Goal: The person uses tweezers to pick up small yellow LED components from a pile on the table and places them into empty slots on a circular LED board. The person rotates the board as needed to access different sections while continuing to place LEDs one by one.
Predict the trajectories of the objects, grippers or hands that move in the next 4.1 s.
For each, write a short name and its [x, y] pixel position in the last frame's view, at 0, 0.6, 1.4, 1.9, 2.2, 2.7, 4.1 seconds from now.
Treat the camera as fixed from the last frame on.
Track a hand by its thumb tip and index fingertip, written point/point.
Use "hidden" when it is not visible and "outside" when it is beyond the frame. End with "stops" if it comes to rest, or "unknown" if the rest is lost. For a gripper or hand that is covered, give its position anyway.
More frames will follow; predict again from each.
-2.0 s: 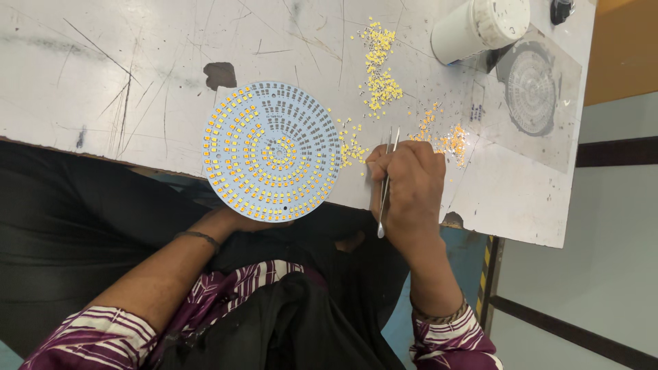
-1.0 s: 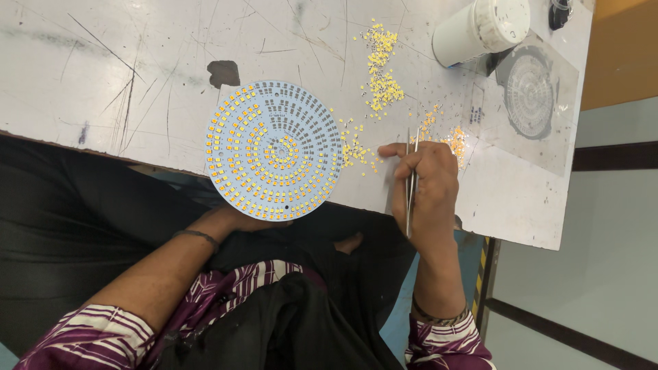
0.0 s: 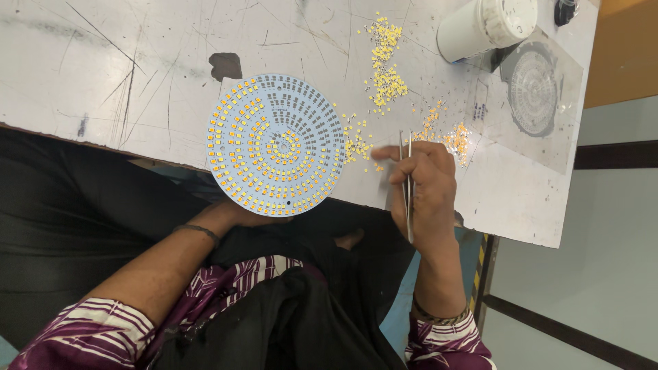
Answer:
round LED circuit board: [277, 145] [277, 145] [287, 146] [276, 128] [271, 140] stops
metal tweezers: [408, 186] [420, 184] [448, 233] [440, 223] [430, 222] [410, 224] [351, 223]
left hand: [290, 219]/[294, 204] [287, 219]/[290, 203] [284, 251]/[291, 217] [219, 216]/[225, 179] [198, 190]/[197, 198] outside outside/[244, 17]
right hand: [400, 175]/[398, 180] [411, 167]/[410, 171] [440, 218]/[443, 203] [430, 207]/[429, 201] [415, 205]/[417, 200] [395, 210]/[402, 203] [331, 209]/[339, 201]

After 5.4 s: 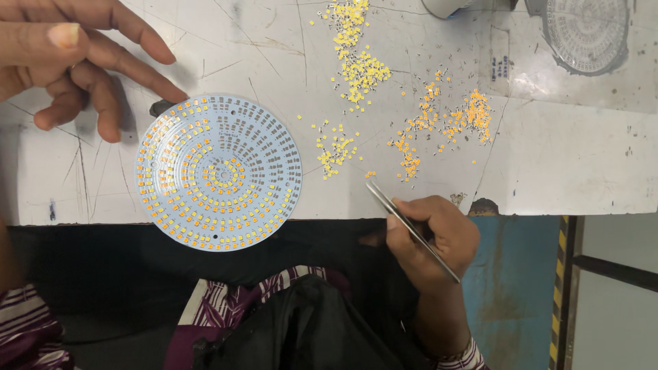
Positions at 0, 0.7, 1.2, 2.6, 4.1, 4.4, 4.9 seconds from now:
metal tweezers: [413, 232] [402, 227] [400, 224] [382, 253] [329, 223] [407, 225] [420, 220]
left hand: [94, 36]/[157, 52] [94, 37]/[156, 52] [90, 35]/[154, 47] [110, 39]/[168, 50] [104, 45]/[159, 54] [94, 48]/[154, 60] [91, 41]/[156, 51]
right hand: [394, 213]/[401, 206] [383, 210]/[393, 199] [384, 208]/[393, 197] [355, 229]/[366, 220] [306, 215]/[309, 200] [381, 200]/[387, 192] [399, 203]/[406, 193]

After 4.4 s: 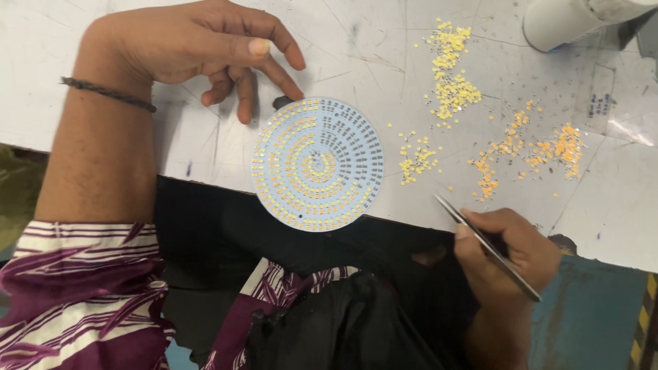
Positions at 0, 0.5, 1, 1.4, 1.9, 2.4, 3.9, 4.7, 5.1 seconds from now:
metal tweezers: [486, 247] [499, 246] [499, 241] [505, 241] [418, 221] [408, 217] [498, 228] [457, 225] [415, 209]
small yellow LED chip: hidden [454, 189] [457, 184] [463, 184] [361, 182] [351, 180] hidden hidden hidden
small yellow LED chip: hidden hidden hidden hidden hidden hidden [458, 171] [397, 187] [354, 179]
left hand: [263, 52]/[290, 66] [255, 46]/[288, 59] [250, 49]/[280, 54] [258, 46]/[290, 55] [283, 51]/[304, 61] [286, 53]/[309, 64] [279, 61]/[302, 65] [299, 68]/[312, 75] [301, 70]/[313, 78]
right hand: [462, 217]/[469, 211] [478, 224]/[488, 216] [480, 219]/[491, 211] [485, 220]/[494, 211] [396, 211]/[399, 196] [384, 208]/[386, 191] [478, 206]/[490, 198] [432, 209]/[437, 199] [388, 204]/[392, 189]

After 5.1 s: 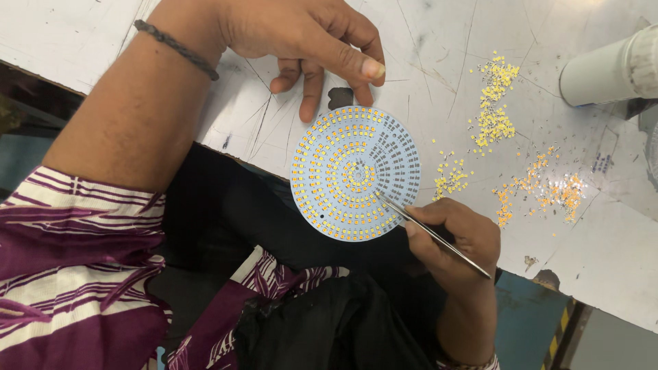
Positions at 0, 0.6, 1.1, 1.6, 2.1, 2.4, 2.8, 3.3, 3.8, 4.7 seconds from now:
metal tweezers: [433, 233] [469, 241] [479, 198] [479, 195] [487, 199] [447, 224] [442, 220] [484, 216] [476, 212] [482, 219]
small yellow LED chip: hidden hidden [439, 147] [442, 144] [444, 145] [381, 187] [380, 189] hidden hidden hidden
left hand: [372, 77]/[365, 84] [371, 79]/[373, 91] [369, 87]/[371, 99] [366, 90]/[370, 100] [374, 83]/[376, 97] [376, 75]/[368, 91] [374, 75]/[365, 86] [367, 83]/[371, 96] [369, 84]/[370, 98] [369, 77]/[370, 91]
right hand: [407, 223]/[414, 209] [442, 220]/[447, 209] [456, 186]/[470, 172] [454, 181]/[468, 171] [458, 187]/[473, 176] [423, 222]/[429, 205] [414, 219]/[420, 201] [460, 203]/[469, 193] [452, 202]/[464, 187] [449, 208]/[459, 192]

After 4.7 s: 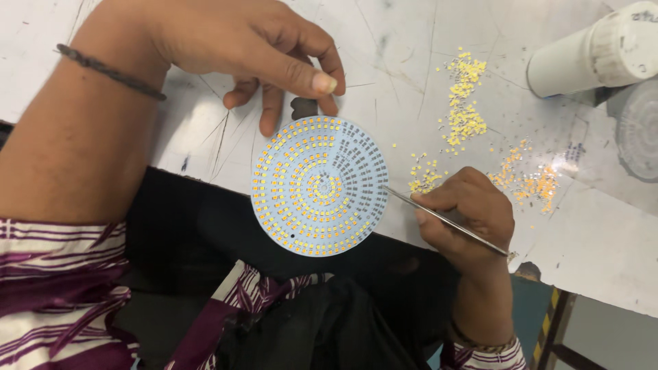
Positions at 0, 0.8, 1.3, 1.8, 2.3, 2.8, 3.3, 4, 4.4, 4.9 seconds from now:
metal tweezers: [447, 221] [445, 190] [410, 231] [404, 230] [419, 207] [411, 209] [496, 229] [450, 225] [459, 221] [451, 209]
small yellow LED chip: hidden [392, 150] [344, 203] [340, 198] [340, 192] [341, 195] hidden hidden hidden hidden
right hand: [416, 211]/[424, 195] [419, 181]/[426, 164] [384, 227]/[392, 215] [376, 224]/[384, 212] [391, 214]/[388, 196] [383, 219]/[376, 198] [471, 207]/[477, 199] [430, 208]/[439, 197] [440, 201]/[447, 192] [430, 193]/[438, 183]

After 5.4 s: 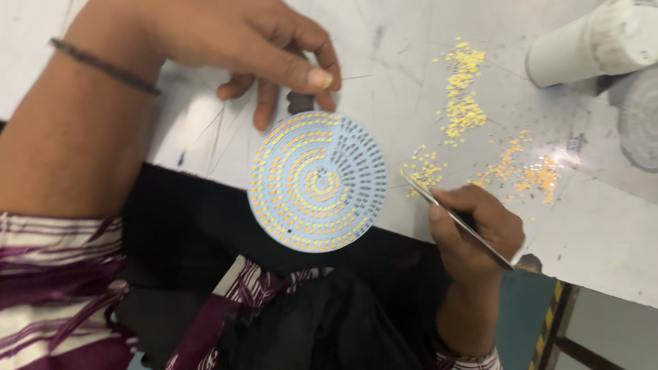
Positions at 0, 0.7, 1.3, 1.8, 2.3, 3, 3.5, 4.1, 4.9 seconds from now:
round LED circuit board: [318, 181] [318, 181] [318, 181] [318, 181] [318, 181] [318, 181] [318, 181] [318, 181] [311, 169]
metal tweezers: [458, 221] [421, 226] [488, 227] [626, 227] [588, 231] outside [650, 229] [585, 216] [571, 217]
small yellow LED chip: [402, 173] [356, 199] hidden hidden hidden hidden hidden hidden hidden
left hand: [319, 84]/[327, 92] [322, 79]/[325, 83] [315, 78]/[322, 85] [302, 76]/[313, 67] [327, 78]/[325, 71] [269, 53]/[278, 50] [195, 104]/[200, 101] [265, 263]/[286, 242] [270, 228]/[293, 229]
right hand: [430, 200]/[438, 191] [397, 225]/[400, 210] [470, 218]/[467, 206] [636, 229]/[623, 219] [609, 241]/[577, 229] outside outside/[634, 220] [585, 219]/[581, 214] [566, 214]/[565, 211]

